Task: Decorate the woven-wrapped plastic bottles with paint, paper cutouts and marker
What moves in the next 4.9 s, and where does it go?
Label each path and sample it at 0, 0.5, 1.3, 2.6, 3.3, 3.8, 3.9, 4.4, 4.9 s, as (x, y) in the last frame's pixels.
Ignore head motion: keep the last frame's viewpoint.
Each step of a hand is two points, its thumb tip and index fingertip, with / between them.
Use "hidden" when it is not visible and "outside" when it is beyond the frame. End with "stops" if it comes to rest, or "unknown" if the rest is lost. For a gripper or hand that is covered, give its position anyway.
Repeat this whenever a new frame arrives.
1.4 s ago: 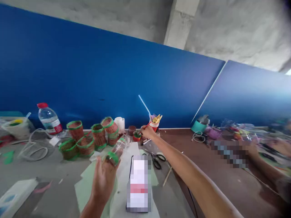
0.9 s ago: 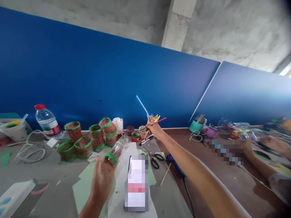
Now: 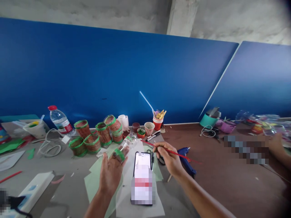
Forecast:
red paintbrush: (172, 152) (167, 157) (165, 161) (164, 161) (168, 161) (166, 161) stops
left hand: (106, 151)/(122, 146) (111, 152)/(125, 148) (114, 155)/(122, 149) (99, 152)/(116, 145) (112, 154)/(122, 147) (108, 152)/(120, 146) (107, 152)/(120, 146) (102, 151)/(118, 145) (99, 151)/(116, 145)
right hand: (158, 148)/(154, 147) (155, 151)/(150, 154) (154, 156)/(150, 157) (155, 158)/(150, 158) stops

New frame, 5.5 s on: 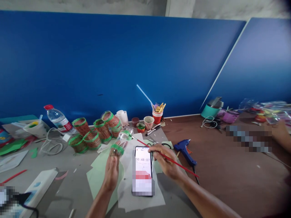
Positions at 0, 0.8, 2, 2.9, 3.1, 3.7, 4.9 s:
clear plastic bottle with green bands: (123, 140) (126, 142) (128, 143) (124, 142) (124, 142) (124, 142) (121, 141)
red paintbrush: (164, 156) (167, 154) (172, 152) (172, 150) (173, 149) (171, 148) (167, 150)
left hand: (116, 153)/(120, 144) (133, 163)/(130, 151) (136, 165)/(134, 150) (132, 165)/(130, 146) (131, 165)/(129, 147) (131, 165)/(129, 147) (109, 155)/(121, 140)
right hand: (155, 153)/(149, 152) (157, 151)/(150, 151) (161, 148)/(157, 148) (162, 146)/(158, 147) (163, 145)/(159, 145) (162, 146)/(158, 147) (159, 148)/(154, 150)

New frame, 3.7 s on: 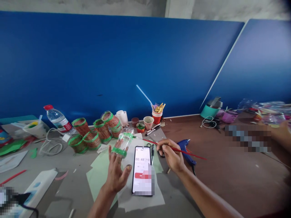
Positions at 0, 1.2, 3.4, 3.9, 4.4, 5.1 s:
clear plastic bottle with green bands: (123, 142) (121, 141) (139, 155) (138, 155) (122, 142) (120, 142)
red paintbrush: (170, 148) (166, 150) (168, 151) (170, 153) (168, 150) (164, 152)
left hand: (130, 165)/(128, 146) (109, 155)/(120, 140) (124, 179)/(134, 173) (109, 149)/(133, 152) (115, 154)/(121, 148) (113, 155)/(117, 146)
right hand: (161, 146)/(157, 147) (159, 148)/(154, 150) (155, 144)/(149, 140) (154, 152)/(151, 139) (165, 145)/(156, 143) (158, 148)/(152, 148)

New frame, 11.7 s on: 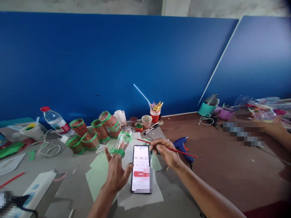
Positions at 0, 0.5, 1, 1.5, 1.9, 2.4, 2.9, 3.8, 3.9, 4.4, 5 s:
red paintbrush: (165, 148) (168, 146) (169, 146) (168, 147) (167, 146) (168, 146) (171, 145) (173, 145) (170, 146) (168, 145) (171, 144)
left hand: (131, 162)/(128, 149) (134, 161)/(129, 155) (135, 162)/(131, 152) (133, 161)/(128, 159) (129, 159)/(127, 152) (134, 161)/(130, 145) (134, 161)/(133, 146) (134, 162)/(134, 149) (133, 161)/(133, 148) stops
right hand: (157, 146)/(152, 145) (158, 145)/(154, 144) (159, 145)/(155, 144) (158, 147)/(155, 146) (158, 147)/(154, 146) (158, 145)/(154, 144) (160, 145)/(156, 144) (161, 144)/(157, 144) (160, 144)/(156, 144) (159, 145)/(155, 144) (162, 143)/(158, 143)

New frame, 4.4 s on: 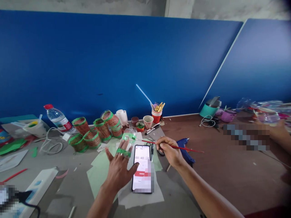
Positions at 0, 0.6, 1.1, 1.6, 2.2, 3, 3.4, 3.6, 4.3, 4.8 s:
clear plastic bottle with green bands: (127, 143) (128, 144) (131, 146) (133, 147) (134, 147) (135, 148) (131, 146) (127, 144) (124, 142) (121, 141)
red paintbrush: (170, 146) (173, 145) (175, 144) (174, 144) (177, 143) (178, 141) (177, 141) (175, 141) (175, 144) (173, 143)
left hand: (134, 160)/(133, 145) (134, 161)/(133, 147) (138, 163)/(138, 151) (140, 165)/(139, 152) (141, 167)/(141, 151) (143, 170)/(142, 153) (139, 166)/(138, 150) (135, 163)/(134, 147) (114, 153)/(126, 143) (100, 146)/(119, 142)
right hand: (161, 145)/(157, 144) (164, 144)/(160, 143) (164, 143)/(160, 143) (162, 143)/(158, 143) (164, 143)/(160, 143) (165, 140)/(162, 141) (165, 141)/(162, 142) stops

